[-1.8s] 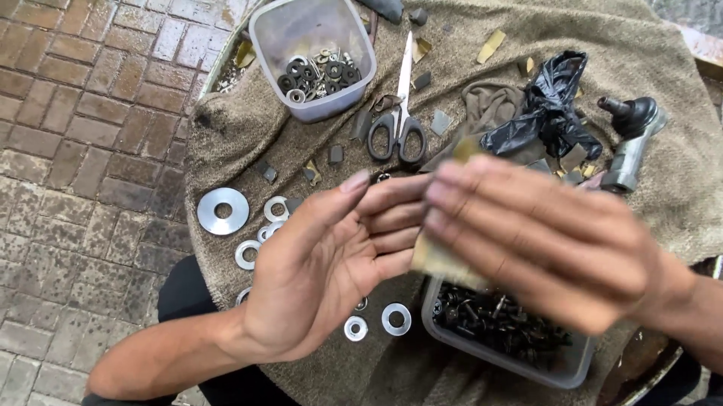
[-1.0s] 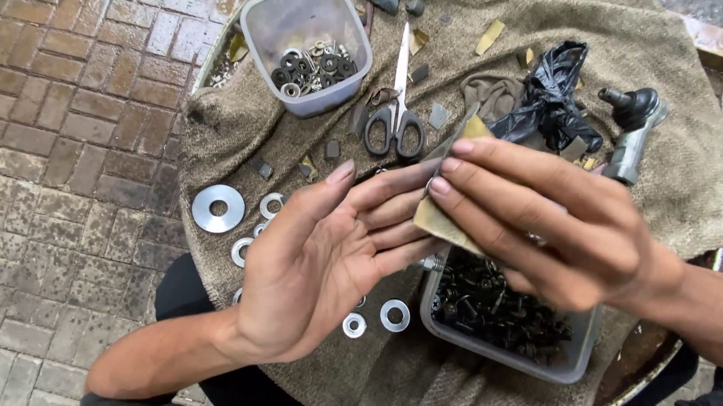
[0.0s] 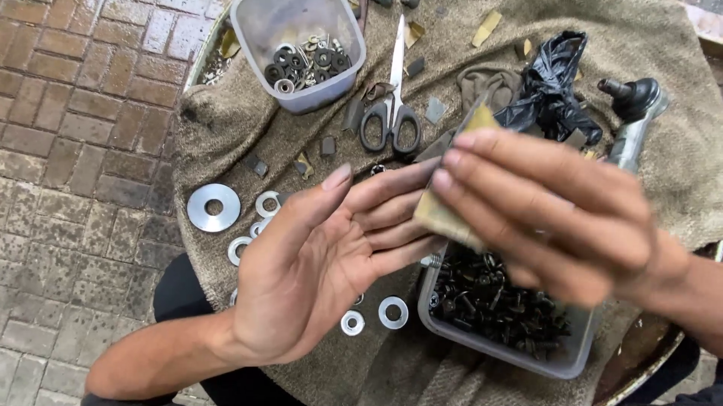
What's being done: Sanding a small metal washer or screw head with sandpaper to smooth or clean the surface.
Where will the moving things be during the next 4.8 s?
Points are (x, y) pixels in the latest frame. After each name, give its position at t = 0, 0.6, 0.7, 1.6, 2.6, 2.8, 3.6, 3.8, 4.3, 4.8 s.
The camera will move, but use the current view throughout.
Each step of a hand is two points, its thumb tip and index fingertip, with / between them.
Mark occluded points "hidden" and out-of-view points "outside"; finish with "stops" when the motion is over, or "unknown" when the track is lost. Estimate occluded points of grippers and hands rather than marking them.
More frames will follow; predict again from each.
folded yellow-backed sandpaper: (461, 186) (442, 223) (461, 190) (448, 209) (461, 204) (447, 229) (479, 227) (466, 240) (447, 223) (449, 227)
dull grey metal washer: hidden hidden (435, 192) hidden (435, 195) (435, 194) (434, 218) (431, 214) (430, 198) (432, 201)
left hand: (336, 178)/(437, 170) (336, 180)/(435, 171) (338, 174)/(439, 167) (341, 175)/(440, 171) (352, 187)/(433, 168) (352, 184)/(434, 167) (412, 223)/(443, 180) (407, 220)/(439, 177) (382, 206)/(430, 162) (380, 205)/(433, 168)
right hand: (454, 224)/(441, 186) (419, 255)/(415, 236) (507, 265)/(438, 184) (432, 205)/(423, 209) (435, 216)/(441, 208) (425, 252)/(424, 243) (454, 243)/(448, 225) (477, 254)/(443, 240) (431, 237)/(429, 226) (432, 238)/(431, 228)

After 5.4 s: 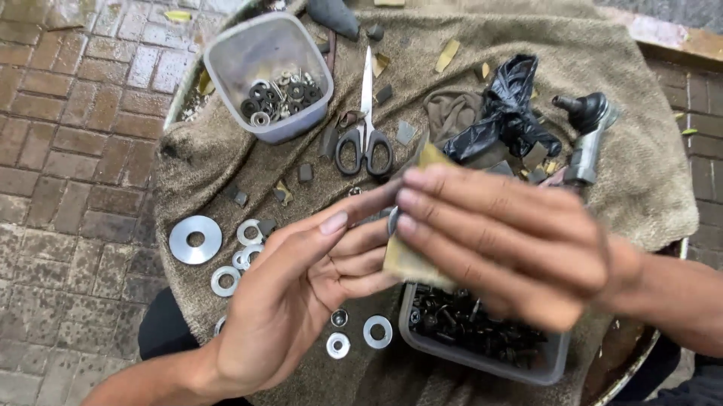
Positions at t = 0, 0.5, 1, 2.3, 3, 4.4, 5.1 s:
folded yellow-backed sandpaper: (423, 220) (385, 220) (385, 234) (391, 251) (396, 212) (388, 265) (419, 172)
dull grey metal washer: (398, 222) hidden hidden hidden (372, 216) (360, 220) (360, 213)
left hand: (339, 224)/(396, 186) (301, 209)/(374, 173) (305, 214)/(363, 178) (308, 222)/(359, 184) (310, 222)/(359, 165) (329, 224)/(364, 167) (357, 242)/(372, 181)
right hand: (425, 258)/(406, 230) (381, 248)/(365, 242) (383, 275)/(367, 260) (403, 298)/(363, 277) (402, 249)/(381, 223) (391, 307)/(360, 281) (440, 171)/(420, 168)

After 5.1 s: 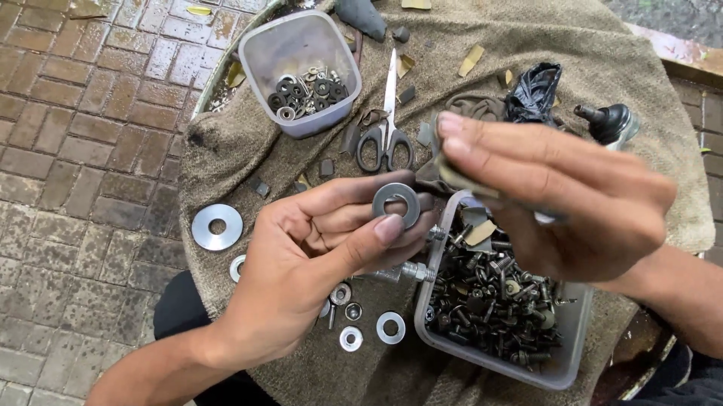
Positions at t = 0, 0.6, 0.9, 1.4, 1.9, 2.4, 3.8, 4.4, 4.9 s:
folded yellow-backed sandpaper: (458, 169) (438, 217) (434, 242) (425, 264) (428, 271) (506, 151) (476, 235) (444, 265) (443, 279)
dull grey metal washer: (395, 205) (393, 216) (394, 228) (399, 235) (399, 239) (400, 243) (409, 225) (401, 237) (403, 248)
left hand: (394, 233)/(407, 176) (381, 218)/(406, 204) (387, 229)/(405, 213) (393, 236)/(407, 222) (396, 242)/(409, 233) (393, 236)/(413, 221) (395, 229)/(417, 197) (397, 229)/(412, 223) (406, 233)/(404, 246)
right hand: (478, 169)/(460, 165) (428, 240)/(409, 229) (403, 271)/(410, 252) (405, 286)/(404, 287) (443, 299)/(411, 280) (522, 160)/(503, 149) (465, 250)/(446, 221) (439, 255)/(412, 247) (440, 262)/(418, 258)

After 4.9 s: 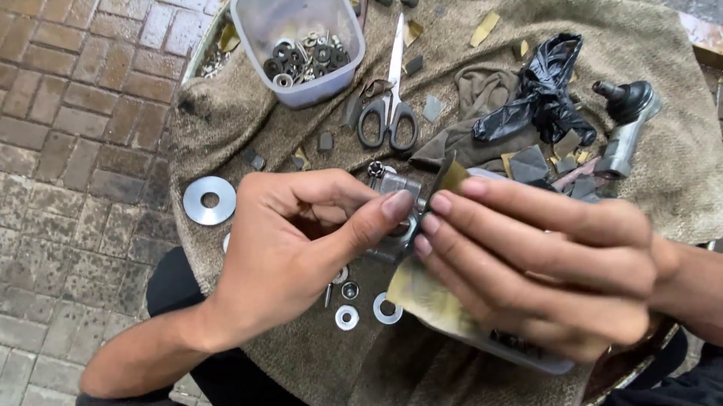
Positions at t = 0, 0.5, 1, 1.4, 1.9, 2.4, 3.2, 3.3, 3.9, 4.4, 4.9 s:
folded yellow-backed sandpaper: (443, 259) (438, 263) (438, 266) (447, 252) (442, 264) (438, 266) (442, 259) (425, 283) (443, 253) stops
dull grey metal washer: (401, 226) (399, 232) (409, 225) (414, 213) (407, 225) (406, 223) (416, 217) (406, 231) (407, 226) (409, 227) (420, 223)
left hand: (405, 209)/(403, 224) (405, 214)/(406, 229) (412, 215)/(414, 218) (404, 222)/(423, 204) (406, 212)/(411, 220) (408, 207)/(408, 223) (409, 217)/(416, 236) (408, 218)/(412, 241) (406, 212)/(398, 256) (408, 212)/(396, 259) (393, 207)/(361, 265)
right hand: (441, 241)/(417, 236) (430, 259)/(420, 238) (453, 264)/(420, 245) (438, 237)/(421, 232) (468, 266)/(429, 247) (480, 271)/(436, 246) (455, 245)/(426, 229) (442, 276)/(413, 262) (464, 236)/(425, 231) (460, 245)/(423, 236) (468, 249)/(421, 232)

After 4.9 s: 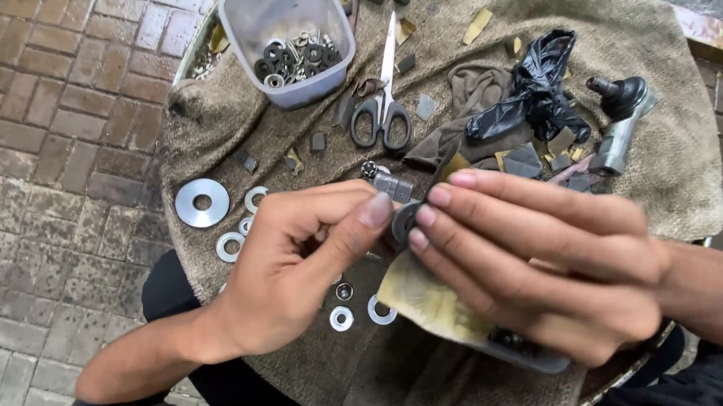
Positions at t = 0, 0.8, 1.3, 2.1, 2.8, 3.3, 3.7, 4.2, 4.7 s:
folded yellow-backed sandpaper: (435, 257) (413, 277) (416, 275) (425, 263) (414, 282) (416, 283) (428, 266) (431, 266) (428, 280)
dull grey metal washer: (410, 223) (390, 232) (394, 231) (394, 231) (393, 230) (394, 236) (403, 222) (401, 219) (407, 229)
left hand: (382, 208)/(352, 267) (373, 213)/(361, 270) (381, 215)/(368, 275) (391, 218)/(370, 269) (388, 220)/(382, 268) (393, 226)/(364, 284) (391, 220)/(344, 283) (381, 211)/(346, 275) (393, 222)/(378, 280)
right hand: (459, 250)/(412, 233) (421, 282)/(389, 268) (435, 286)/(398, 260) (431, 288)/(406, 253) (437, 306)/(401, 275) (424, 306)/(395, 278) (479, 319)/(425, 246) (449, 297)/(428, 239) (431, 317)/(410, 280)

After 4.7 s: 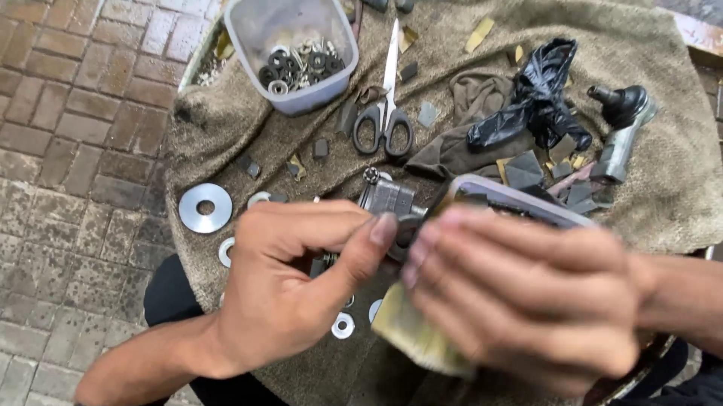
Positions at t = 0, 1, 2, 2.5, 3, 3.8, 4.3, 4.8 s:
folded yellow-backed sandpaper: (427, 288) (415, 284) (428, 276) (437, 277) (449, 248) (437, 233) (429, 262) (421, 274)
dull grey metal washer: (406, 237) (393, 239) (404, 230) (404, 237) (399, 234) (404, 190) (411, 218) (402, 225)
left hand: (392, 230)/(377, 287) (386, 232)/(365, 285) (391, 228)/(399, 250) (393, 232)/(401, 266) (389, 230)/(398, 256) (360, 200)/(417, 195) (390, 220)/(416, 251) (389, 225)/(417, 257)
right hand: (429, 325)/(409, 287) (415, 299)/(391, 288) (459, 327)/(408, 270) (476, 338)/(420, 261) (464, 198)/(456, 234) (420, 232)/(404, 224) (410, 263)/(399, 256) (449, 315)/(421, 262)

